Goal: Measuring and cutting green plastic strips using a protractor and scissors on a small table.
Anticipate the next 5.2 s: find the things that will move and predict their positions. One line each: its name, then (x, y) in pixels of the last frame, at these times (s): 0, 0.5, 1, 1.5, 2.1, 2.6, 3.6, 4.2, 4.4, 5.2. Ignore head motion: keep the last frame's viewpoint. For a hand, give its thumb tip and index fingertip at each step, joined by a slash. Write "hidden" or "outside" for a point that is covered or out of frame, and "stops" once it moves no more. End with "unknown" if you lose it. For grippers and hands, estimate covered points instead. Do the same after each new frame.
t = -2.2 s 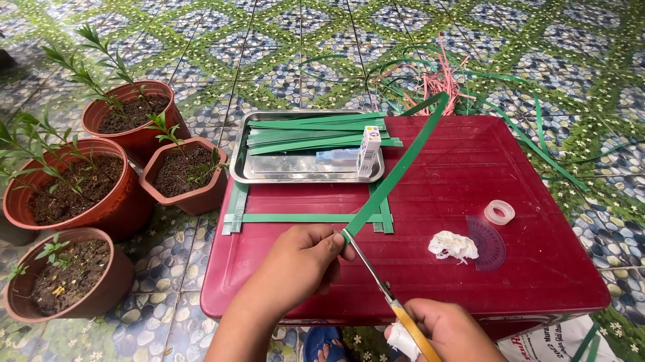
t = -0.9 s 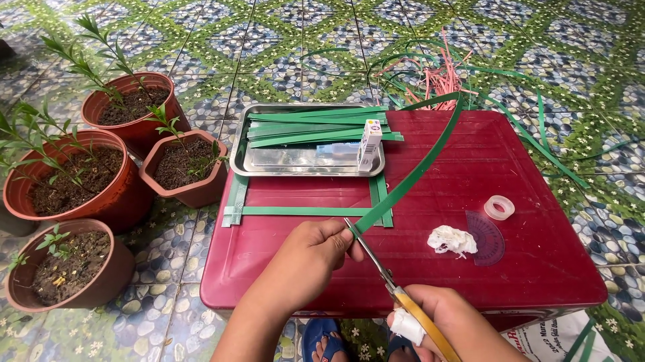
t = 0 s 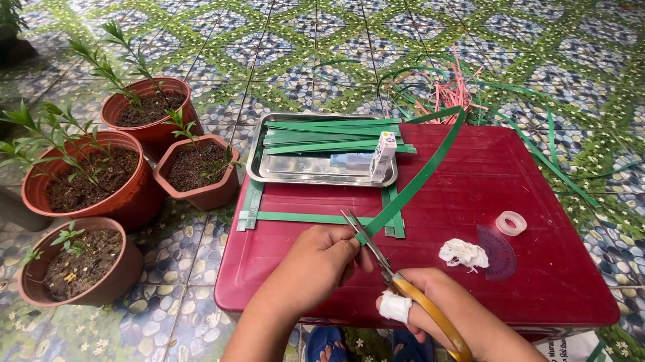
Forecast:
left hand: (356, 241)/(366, 271) (358, 241)/(362, 273) (359, 246)/(356, 276) (359, 245)/(356, 275) (357, 245)/(350, 275) (353, 245)/(349, 273) (363, 241)/(358, 275) (356, 241)/(350, 272) (361, 243)/(355, 274) (355, 243)/(349, 273)
right hand: (402, 313)/(396, 312) (414, 314)/(402, 312) (393, 308)/(396, 312) (388, 309)/(389, 308) (385, 303)/(403, 312) (389, 304)/(407, 315) (390, 304)/(408, 314) (391, 307)/(397, 318) stops

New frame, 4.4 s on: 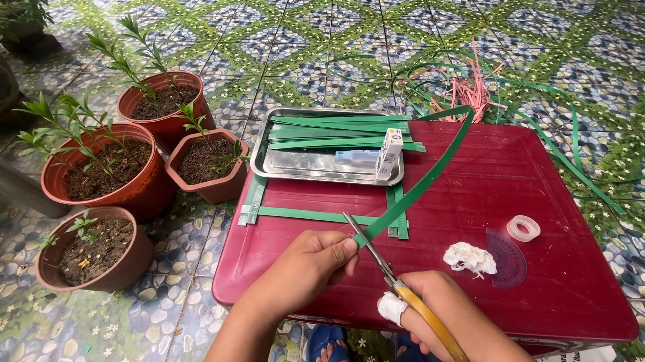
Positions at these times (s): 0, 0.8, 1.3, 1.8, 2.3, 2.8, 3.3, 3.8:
right hand: (391, 304)/(399, 319) (392, 307)/(398, 324) (392, 310)/(404, 324) (390, 309)/(406, 327) (391, 311)/(398, 324) (389, 312)/(395, 326) (392, 313)/(399, 324) (399, 317)/(400, 325)

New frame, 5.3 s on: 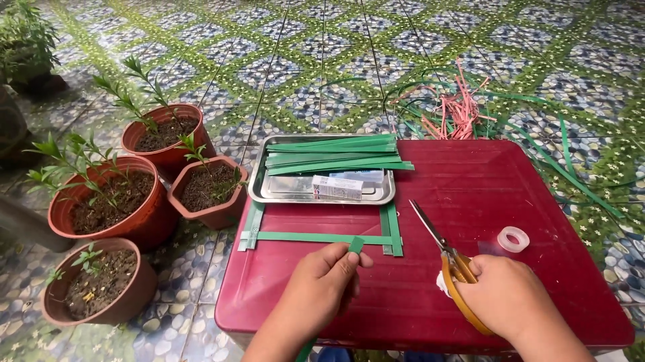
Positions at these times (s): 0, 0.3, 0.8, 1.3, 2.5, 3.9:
green plastic strip: (355, 247) (350, 238) (338, 226) (317, 219) (324, 222) (368, 241)
yellow-handled scissors: (450, 261) (452, 260) (403, 282) (403, 282) (403, 282) (485, 257)
small white glue box: (338, 188) (338, 188) (338, 188) (335, 183) (367, 176) (372, 175)
left hand: (353, 254)/(367, 269) (348, 243)/(367, 255) (337, 235)/(358, 242) (316, 225)/(339, 229) (324, 228)/(347, 231) (368, 248)/(390, 253)
right hand: (441, 275)/(471, 300) (451, 282)/(467, 298) (399, 239)/(402, 225) (354, 188)/(350, 177) (382, 188)/(395, 156) (481, 274)/(480, 264)

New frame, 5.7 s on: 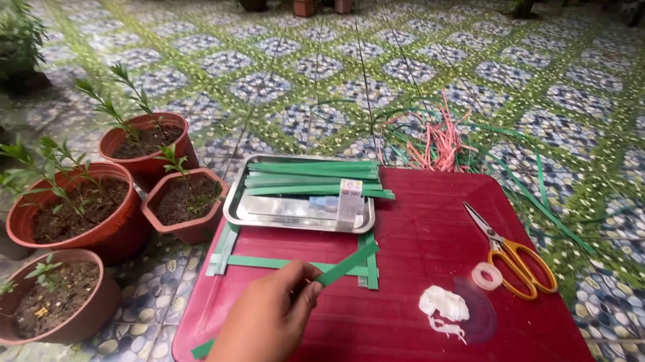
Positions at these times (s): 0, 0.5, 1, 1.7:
green plastic strip: (328, 277) (304, 272) (316, 273) (361, 297)
left hand: (317, 288)/(312, 292) (289, 285)/(290, 288) (304, 285)/(304, 285) (332, 307)/(330, 308)

